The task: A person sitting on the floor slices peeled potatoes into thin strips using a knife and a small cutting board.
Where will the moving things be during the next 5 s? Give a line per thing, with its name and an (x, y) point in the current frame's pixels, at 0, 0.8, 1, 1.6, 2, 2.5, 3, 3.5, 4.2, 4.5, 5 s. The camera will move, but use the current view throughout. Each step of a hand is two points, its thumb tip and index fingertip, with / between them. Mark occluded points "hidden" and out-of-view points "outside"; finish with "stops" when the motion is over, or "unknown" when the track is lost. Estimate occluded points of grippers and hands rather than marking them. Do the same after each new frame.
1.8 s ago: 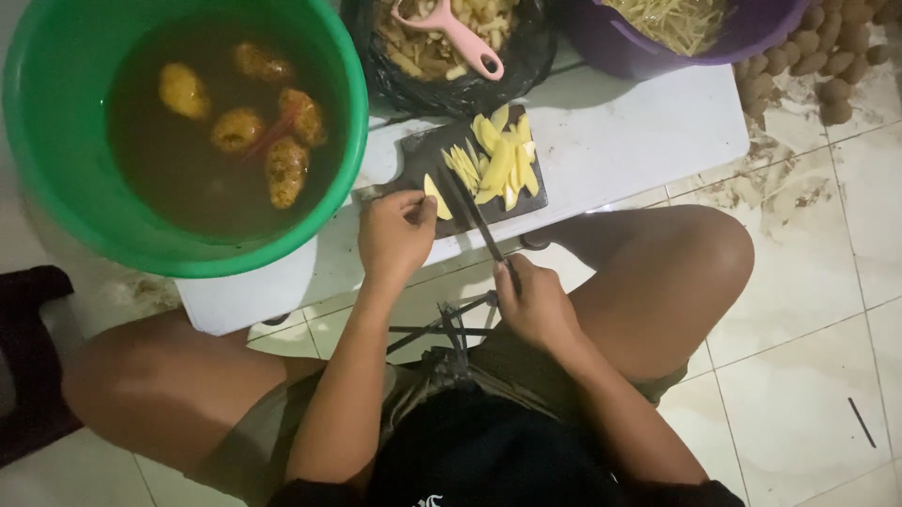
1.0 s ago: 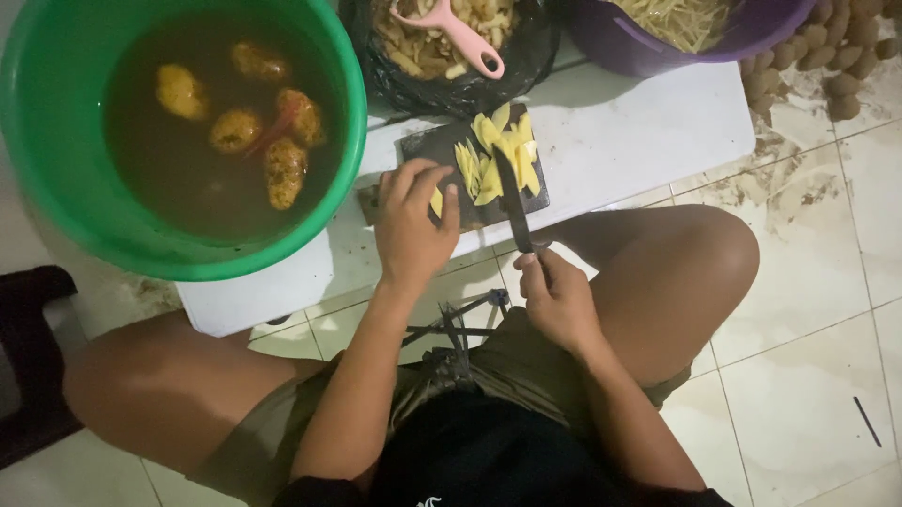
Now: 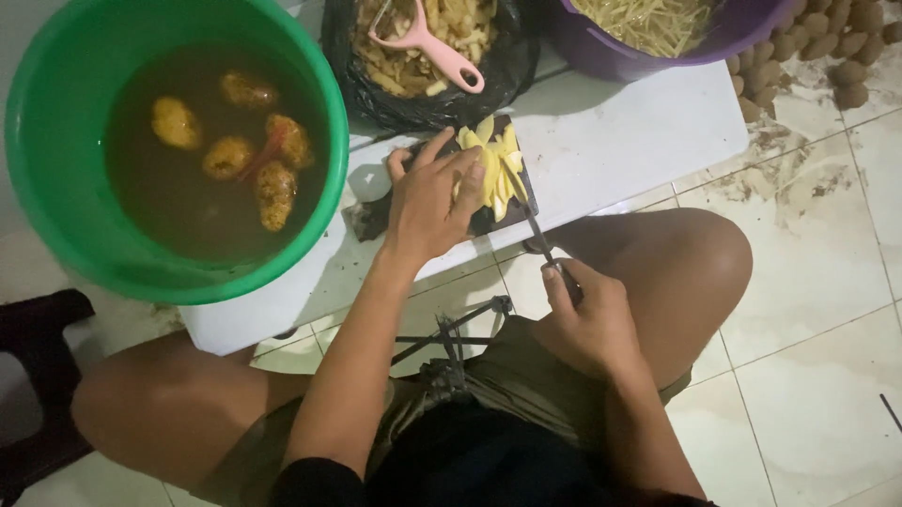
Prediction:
kitchen knife: (533, 223) (449, 243) (446, 244) (442, 242) (443, 245) (444, 246) (441, 242) (471, 247) (443, 246) (443, 245) (451, 252)
left hand: (479, 167)/(482, 153) (415, 227)/(421, 218) (413, 226)/(416, 221) stops
right hand: (553, 278)/(549, 275) (467, 284)/(476, 287) (466, 286)/(477, 294) (466, 288)/(481, 290) (466, 290)/(480, 292) (465, 289)/(479, 295) (461, 284)/(478, 296) (486, 292)/(501, 302) (466, 295)/(479, 301) (467, 292)/(480, 299) (475, 296)/(483, 304)

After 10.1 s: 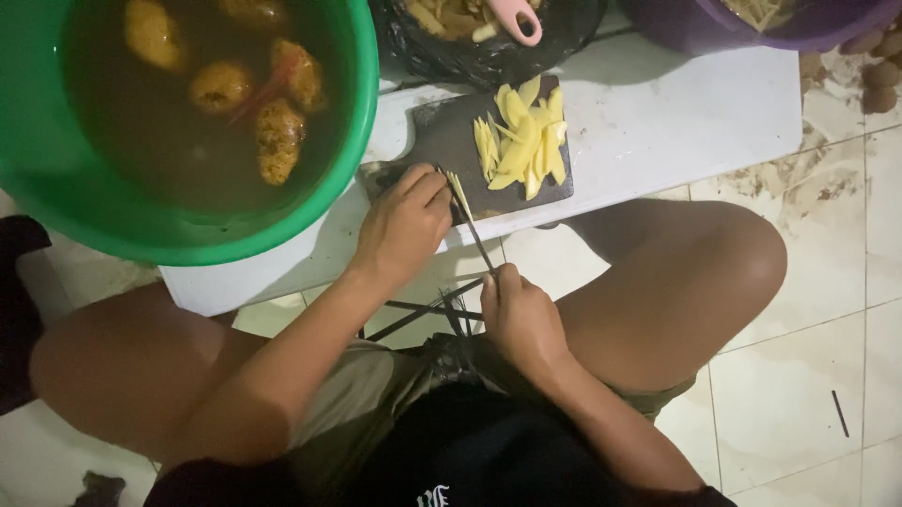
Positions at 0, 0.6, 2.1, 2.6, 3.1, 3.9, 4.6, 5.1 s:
kitchen knife: (474, 231) (467, 224) (468, 223) (483, 225) (469, 225) (488, 238) (515, 200) (511, 203)
left hand: (447, 198)/(445, 190) (445, 198)/(443, 190) (443, 196)/(441, 188) (438, 197)/(440, 189) (441, 196)/(440, 188) (443, 195)/(443, 186) (493, 227)/(486, 190) (511, 229)/(494, 171)
right hand: (490, 283)/(500, 289) (484, 275)/(497, 284) (486, 272)/(498, 280) (501, 277)/(507, 286) (487, 276)/(499, 284) (511, 298)/(524, 305) (522, 240)/(538, 226) (518, 244)/(536, 230)

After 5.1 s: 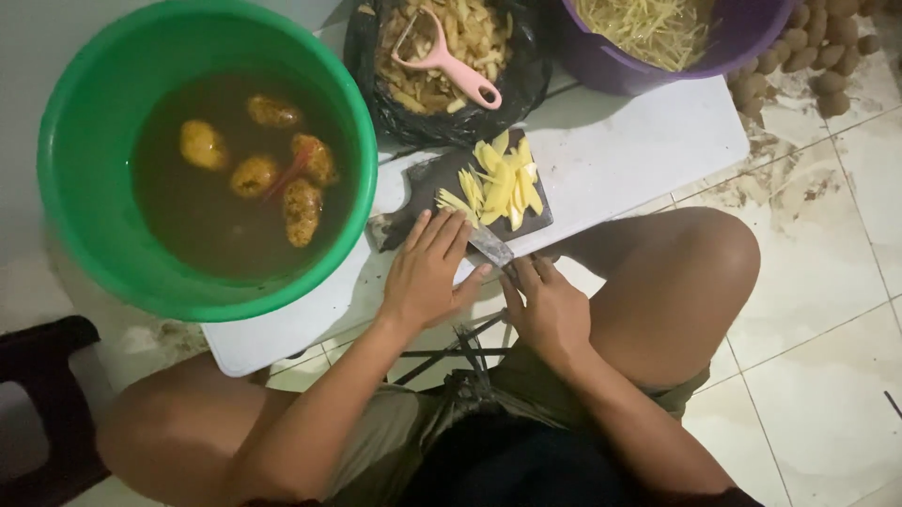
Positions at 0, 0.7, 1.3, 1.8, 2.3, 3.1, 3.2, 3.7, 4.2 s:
kitchen knife: (490, 246) (491, 237) (485, 240) (485, 238) (491, 236) (490, 247) (488, 242) (528, 209) (549, 222)
left hand: (491, 266)/(469, 221) (451, 213)/(456, 183) (447, 208)/(441, 187) (460, 237)/(451, 193) (472, 244)/(456, 201) (427, 217)/(434, 180) (429, 215)/(435, 181) (505, 214)/(482, 193) (507, 216)/(492, 200)
right hand: (503, 281)/(517, 266) (516, 280)/(512, 279) (506, 285)/(510, 301) (507, 280)/(509, 303) (512, 273)/(507, 294) (516, 280)/(521, 298) (515, 276)/(520, 295) (537, 258)/(524, 275) (554, 274)/(539, 285)

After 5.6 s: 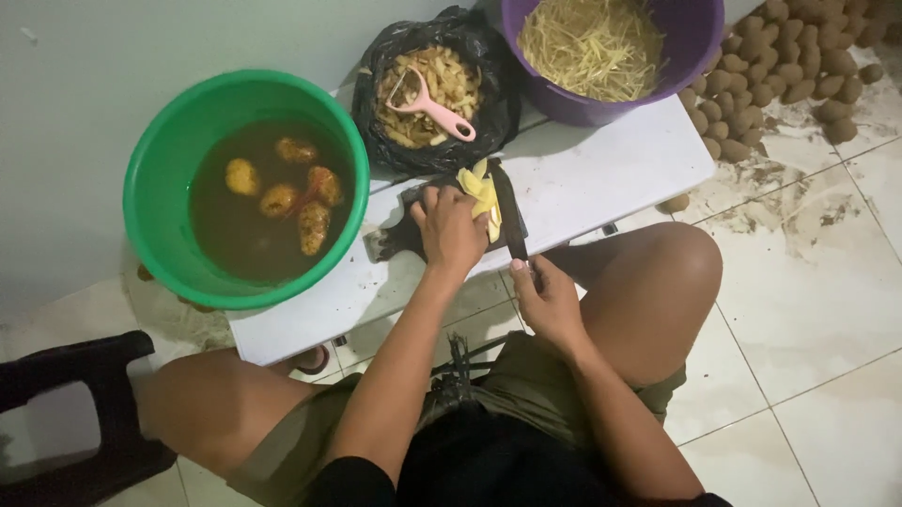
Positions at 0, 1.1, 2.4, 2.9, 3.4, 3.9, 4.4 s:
kitchen knife: (512, 225) (507, 228) (455, 257) (466, 255) (466, 243) (453, 259) (454, 256)
left hand: (484, 217)/(474, 207) (481, 215)/(478, 193) (401, 230)/(392, 212) (413, 229)/(411, 210) (416, 219)/(414, 197) (423, 239)/(423, 238) (424, 235)/(426, 236)
right hand: (521, 264)/(515, 277) (515, 268)/(513, 281) (477, 292)/(484, 298) (478, 285)/(490, 296) (479, 278)/(483, 289) (468, 287)/(478, 302) (466, 287)/(479, 299)

